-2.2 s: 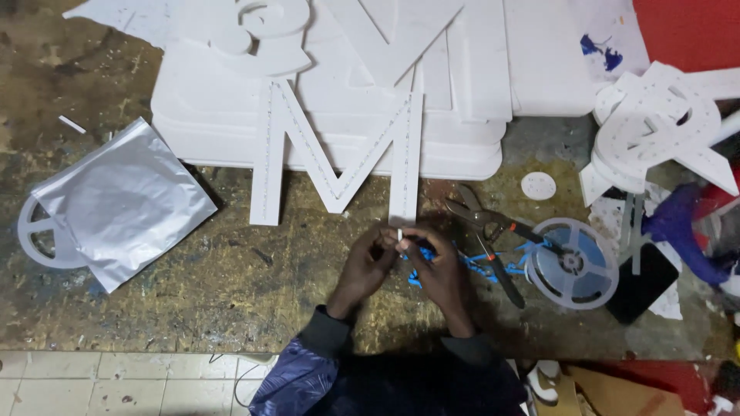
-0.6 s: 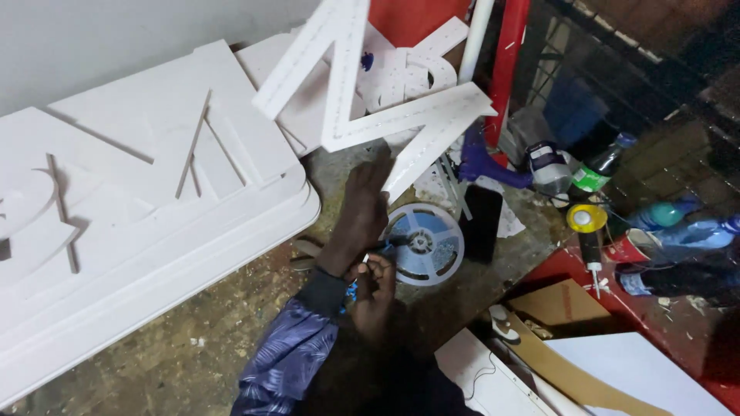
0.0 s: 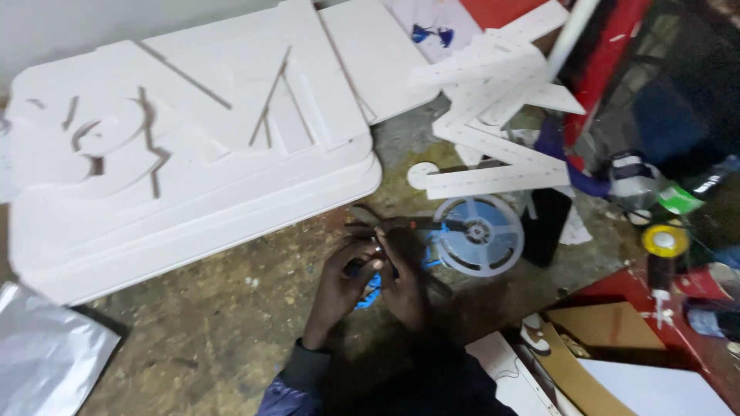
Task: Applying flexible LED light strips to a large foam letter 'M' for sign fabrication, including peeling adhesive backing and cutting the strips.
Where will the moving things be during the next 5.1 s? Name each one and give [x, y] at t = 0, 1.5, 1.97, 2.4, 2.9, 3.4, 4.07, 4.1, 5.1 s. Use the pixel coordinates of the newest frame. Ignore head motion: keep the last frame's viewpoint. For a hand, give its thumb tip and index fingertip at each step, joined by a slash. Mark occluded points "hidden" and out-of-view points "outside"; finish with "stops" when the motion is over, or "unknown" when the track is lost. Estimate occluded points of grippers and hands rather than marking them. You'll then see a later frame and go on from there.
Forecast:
large plain white foam letter M: [225, 116] [225, 116] [225, 116] [217, 155] [262, 134] [314, 114] [158, 274] [165, 277] [248, 286]
white flexible LED strip: [378, 245] [345, 220] [385, 166] [362, 196] [400, 179] [391, 192] [381, 206] [379, 208] [455, 204]
tangle of blue adhesive backing: [370, 291] [364, 260] [374, 247] [370, 249] [371, 274] [369, 287] [369, 256] [367, 257] [407, 240]
left hand: [384, 258]/[378, 244] [316, 205]/[300, 185] [379, 120]/[350, 97] [341, 218]/[303, 169] [362, 260]/[345, 206] [371, 268]/[374, 238] [344, 301]/[330, 275] [345, 300]/[327, 273] [382, 289]/[373, 246]
right hand: [381, 259]/[375, 231] [353, 187]/[346, 187] [387, 170]/[387, 166] [369, 172]/[374, 167] [383, 188]/[396, 175] [416, 219]/[424, 212] [367, 232]/[381, 207] [364, 233]/[380, 209] [447, 214]/[450, 212]

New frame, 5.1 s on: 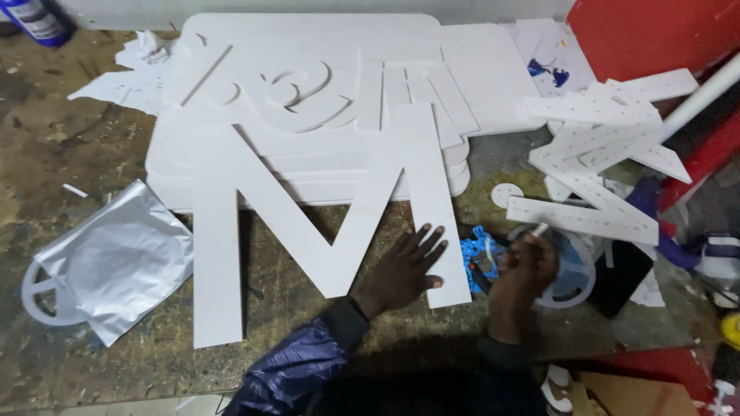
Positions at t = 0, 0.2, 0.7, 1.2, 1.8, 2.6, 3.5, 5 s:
large plain white foam letter M: [330, 245] [331, 246] [328, 246] [328, 248] [328, 248] [328, 248] [323, 241] [289, 219]
white flexible LED strip: [539, 230] [480, 221] [484, 224] [470, 222] [437, 249] [427, 248] [460, 252] [496, 245]
tangle of blue adhesive backing: [479, 251] [456, 237] [469, 228] [466, 228] [474, 240] [466, 246] [458, 262] [444, 271]
left hand: [446, 288]/[448, 245] [439, 258]/[438, 222] [450, 227]/[459, 192] [387, 157]/[366, 123] [440, 264]/[439, 238] [407, 247]/[410, 248] [381, 250]/[364, 215] [334, 233]/[336, 214]
right hand: [528, 237]/[531, 236] [475, 228]/[479, 226] [475, 234]/[483, 228] [466, 232]/[467, 229] [440, 261]/[434, 252] [474, 265]/[468, 255] [467, 258]/[462, 254] [496, 260]/[498, 252]

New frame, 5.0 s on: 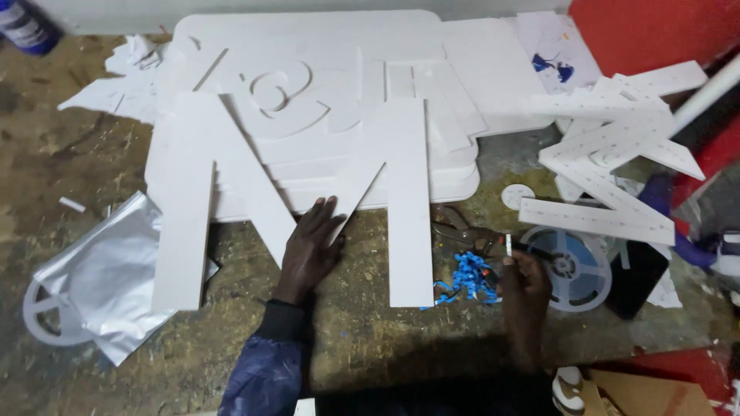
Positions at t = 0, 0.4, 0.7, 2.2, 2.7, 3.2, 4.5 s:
white flexible LED strip: [509, 246] [467, 247] [430, 267] [418, 290] [410, 285] [406, 282] [411, 293]
left hand: [344, 238]/[345, 219] [383, 260]/[388, 253] [421, 281]/[424, 256] [359, 257]/[362, 255] [398, 282]/[394, 270] [401, 278]/[401, 272] [399, 291]/[399, 283]
right hand: [510, 261]/[511, 253] [451, 263]/[466, 251] [427, 281]/[433, 267] [421, 292]/[411, 292] [417, 298]/[413, 296] [414, 296]/[405, 288] [419, 293]/[413, 289]

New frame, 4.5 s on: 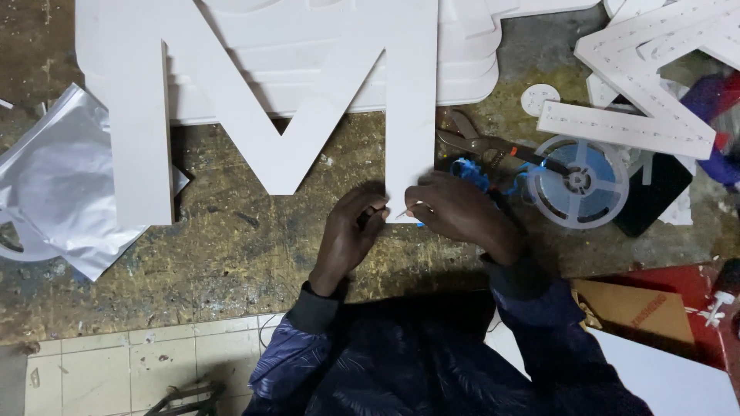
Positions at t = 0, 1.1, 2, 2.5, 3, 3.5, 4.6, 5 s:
white flexible LED strip: [406, 210] [388, 200] [397, 211] [395, 209] [402, 192] [406, 193] [416, 209] [410, 209]
left hand: [392, 209]/[393, 199] [392, 219]/[387, 192] [402, 220]/[388, 188] [403, 219]/[389, 181] [400, 218]/[387, 188] [399, 222]/[387, 195] [399, 226]/[398, 205] [391, 225]/[398, 201]
right hand: [414, 210]/[408, 206] [395, 213]/[403, 203] [399, 210]/[409, 206] [398, 208]/[405, 200] [400, 167]/[399, 150] [406, 179]/[405, 172] [412, 215]/[407, 213] [410, 212]/[399, 209]

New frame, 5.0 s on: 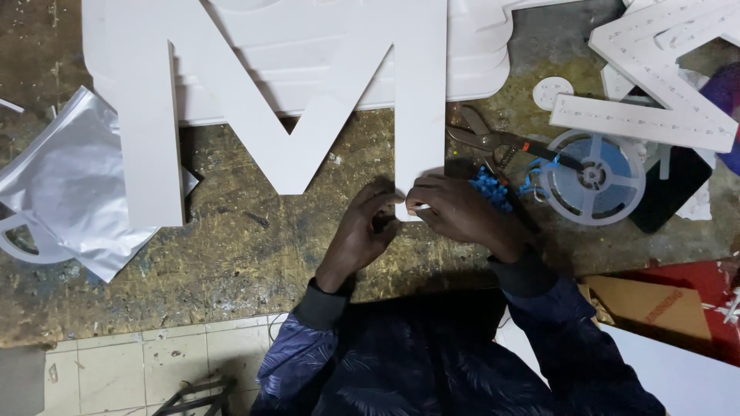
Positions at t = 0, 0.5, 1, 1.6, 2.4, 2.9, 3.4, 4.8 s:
white flexible LED strip: [419, 207] [416, 206] [414, 207] [412, 201] [411, 186] [409, 182] [409, 183] [410, 169]
right hand: [418, 210]/[407, 207] [415, 209]/[410, 206] [413, 211]/[412, 207] [411, 204]/[415, 205] [411, 177]/[402, 167] [412, 165]/[405, 155] [413, 168]/[405, 156] [411, 177]/[411, 147]

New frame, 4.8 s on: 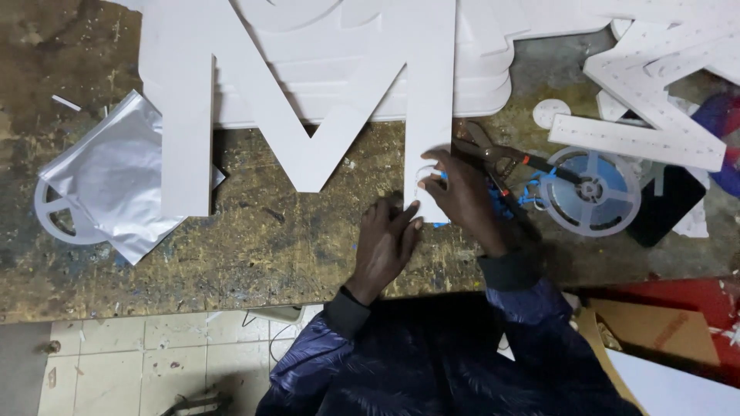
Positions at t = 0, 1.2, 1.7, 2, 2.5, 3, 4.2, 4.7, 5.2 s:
white flexible LED strip: [421, 177] [454, 167] [425, 178] [429, 176] [454, 181] [473, 157] [456, 172] [471, 191] [524, 195]
tangle of blue adhesive backing: [491, 199] [514, 180] [518, 184] [518, 184] [518, 184] [518, 184] [478, 183] [468, 183] [473, 172]
snips with black and orange handles: [497, 156] [497, 156] [497, 156] [519, 153] [561, 88] [579, 97] [562, 124] stops
left hand: [421, 226]/[420, 207] [426, 173]/[426, 164] [427, 174]/[424, 172] [427, 177]/[422, 173] [420, 172]/[420, 167] [428, 194]/[420, 199] [424, 184]/[427, 180] [410, 175]/[414, 174] [394, 137]/[390, 132]
right hand: [421, 185]/[422, 157] [659, 155]/[663, 160] [472, 170]/[493, 129] [491, 165]/[516, 127] [526, 128]/[526, 98] [582, 83]/[604, 80] [574, 147]/[572, 141] [496, 202]/[489, 199] [533, 197]/[529, 188]

